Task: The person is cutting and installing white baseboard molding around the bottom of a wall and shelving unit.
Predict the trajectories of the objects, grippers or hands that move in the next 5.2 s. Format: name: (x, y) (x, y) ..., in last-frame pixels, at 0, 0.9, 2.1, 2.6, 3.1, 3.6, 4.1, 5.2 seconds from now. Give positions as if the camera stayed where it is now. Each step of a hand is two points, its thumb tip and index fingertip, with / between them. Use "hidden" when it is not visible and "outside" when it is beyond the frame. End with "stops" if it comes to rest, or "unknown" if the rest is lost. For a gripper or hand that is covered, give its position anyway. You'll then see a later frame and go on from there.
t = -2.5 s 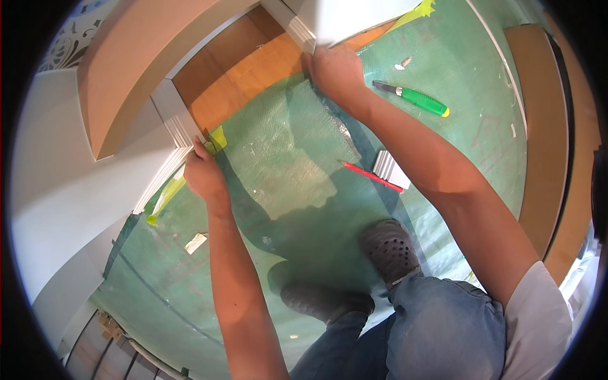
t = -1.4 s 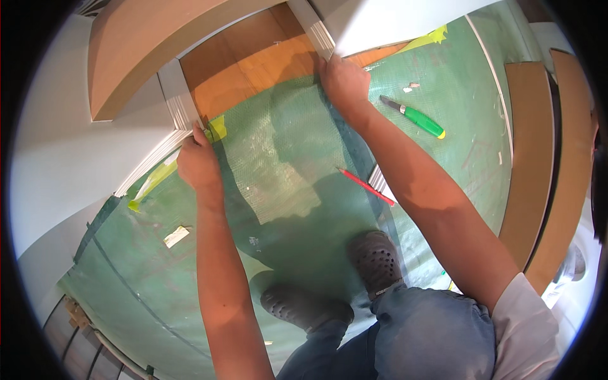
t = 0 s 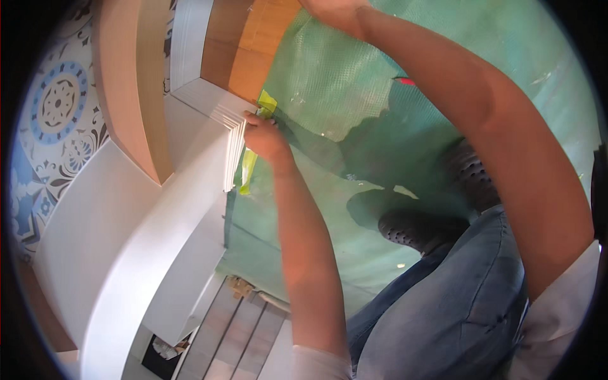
longer white baseboard piece: hidden hidden outside outside outside outside (329, 35) (372, 237)
green utility knife: outside outside outside outside outside outside outside (451, 3)
left hand: (246, 112)/(271, 121) (245, 112)/(267, 119) (287, 5)/outside outside outside (338, 68)/(322, 54) (343, 71)/(337, 61) (370, 238)/(363, 203)
right hand: outside outside (302, 6)/(307, 3) (305, 1)/outside outside outside (392, 36)/(411, 54) (462, 23)/(463, 9)

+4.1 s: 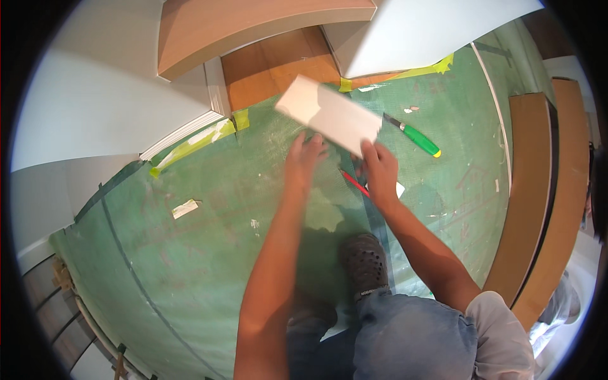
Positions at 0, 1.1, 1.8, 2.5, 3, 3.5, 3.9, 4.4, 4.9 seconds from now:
longer white baseboard piece: (329, 115) (277, 267) (290, 305) (286, 293) (288, 290) (291, 286) (282, 300) (281, 291) (280, 290)
green utility knife: (417, 138) (408, 149) (308, 263) (317, 280) (314, 280) (321, 282) (356, 247) (307, 294) (309, 292)
left hand: (318, 141)/(313, 134) (279, 265)/(281, 235) (289, 304)/(300, 301) (290, 303)/(294, 273) (300, 303)/(292, 268) (304, 314)/(294, 273) (277, 337)/(276, 282) (290, 322)/(283, 269) (291, 321)/(282, 272)
right hand: (364, 143)/(363, 162) (405, 163)/(412, 156) (308, 285)/(307, 263) (331, 284)/(323, 270) (330, 284)/(325, 272) (337, 277)/(333, 270) (359, 256)/(362, 246) (319, 289)/(324, 281) (320, 289)/(324, 279)

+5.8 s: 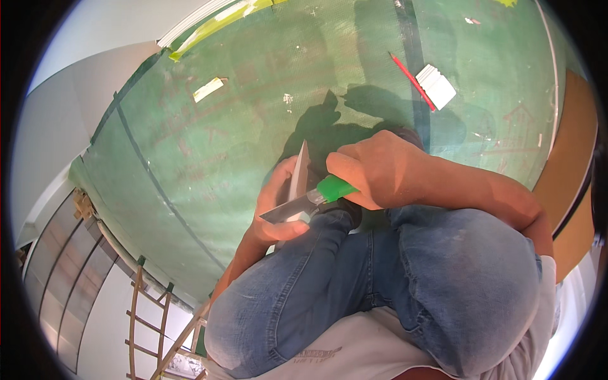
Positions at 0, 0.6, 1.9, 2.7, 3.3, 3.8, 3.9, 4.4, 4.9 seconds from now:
longer white baseboard piece: (299, 180) (301, 180) (286, 207) (288, 205) (295, 194) (294, 195) (295, 192) (301, 185) (297, 213)
green utility knife: (333, 189) (335, 183) (413, 99) (338, 144) (332, 182) (391, 112) (360, 153) (341, 194) (351, 124)
left hand: (305, 230)/(306, 156) (308, 225)/(307, 160) (294, 261)/(293, 173) (303, 240)/(293, 161) (307, 246)/(296, 163) (305, 249)/(297, 169) (308, 238)/(297, 161) (315, 227)/(299, 159) (304, 238)/(296, 161)
right hand: (346, 191)/(351, 174) (347, 183)/(352, 169) (402, 111)/(409, 102) (355, 148)/(358, 135) (343, 184)/(349, 168) (386, 120)/(394, 109) (363, 153)/(371, 139) (354, 195)/(358, 180) (365, 135)/(370, 122)

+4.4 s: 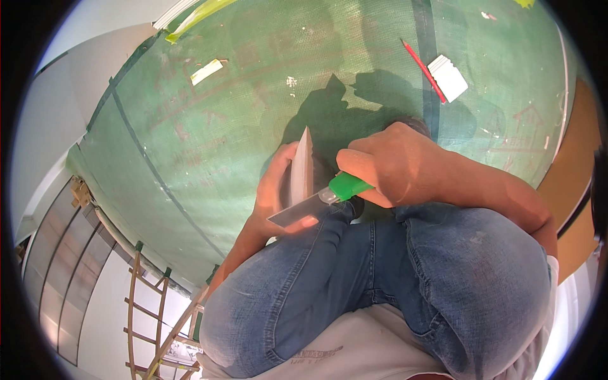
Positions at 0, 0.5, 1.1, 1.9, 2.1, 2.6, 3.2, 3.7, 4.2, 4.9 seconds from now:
longer white baseboard piece: (302, 174) (299, 205) (300, 199) (274, 127) (322, 43) outside outside outside outside outside
green utility knife: (346, 186) (358, 110) (359, 99) (424, 103) stops
left hand: (316, 220)/(301, 146) (305, 232)/(298, 148) (307, 241)/(304, 151) (190, 114)/(268, 65) (237, 84)/(281, 67) (298, 134)/(306, 124) (298, 147)/(305, 139) (299, 150)/(306, 143) (297, 154)/(304, 147) (289, 154)/(293, 146)
right hand: (360, 187)/(366, 172) (373, 123)/(378, 110) (374, 111)/(378, 101) (336, 209)/(326, 190) (358, 118)/(354, 110) outside outside outside outside outside

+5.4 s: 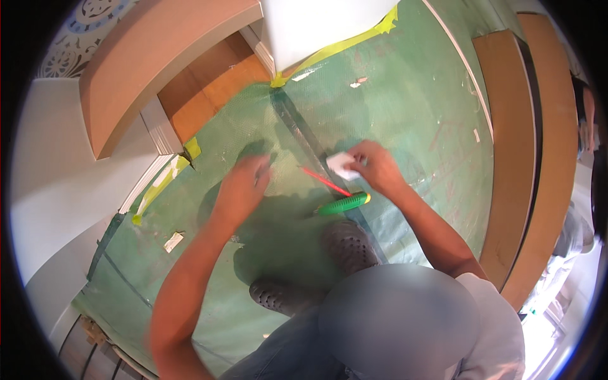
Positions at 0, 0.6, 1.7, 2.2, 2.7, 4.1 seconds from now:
short white baseboard offcut: (343, 165) (298, 62) (287, 64) stops
left hand: (268, 172)/(264, 157) (284, 83)/(268, 80) (278, 78)/(261, 65) (279, 75)/(266, 64) (277, 76)/(264, 62) (279, 73)/(265, 75)
right hand: (348, 167)/(351, 154) (309, 62)/(309, 54) (296, 64)/(306, 58) (295, 66)/(304, 61) (294, 66)/(303, 64) (290, 70)/(304, 66)

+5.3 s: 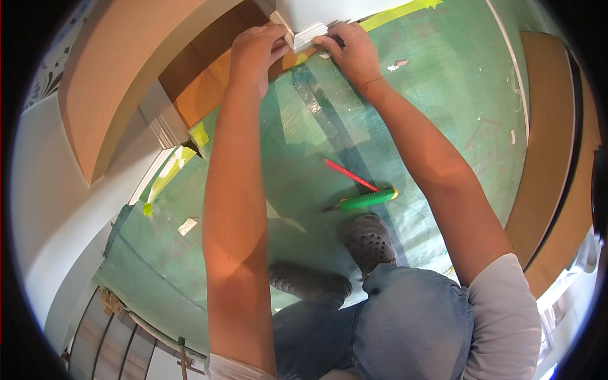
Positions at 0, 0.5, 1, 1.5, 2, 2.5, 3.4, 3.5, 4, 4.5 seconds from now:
left hand: (283, 25)/(286, 29) (291, 22)/(291, 31) (289, 24)/(290, 31) (289, 27)/(289, 32) (289, 32)/(290, 37) (294, 33)/(275, 28) (304, 42)/(280, 28) (306, 42)/(280, 29) (305, 40)/(273, 26) (302, 38)/(273, 23)

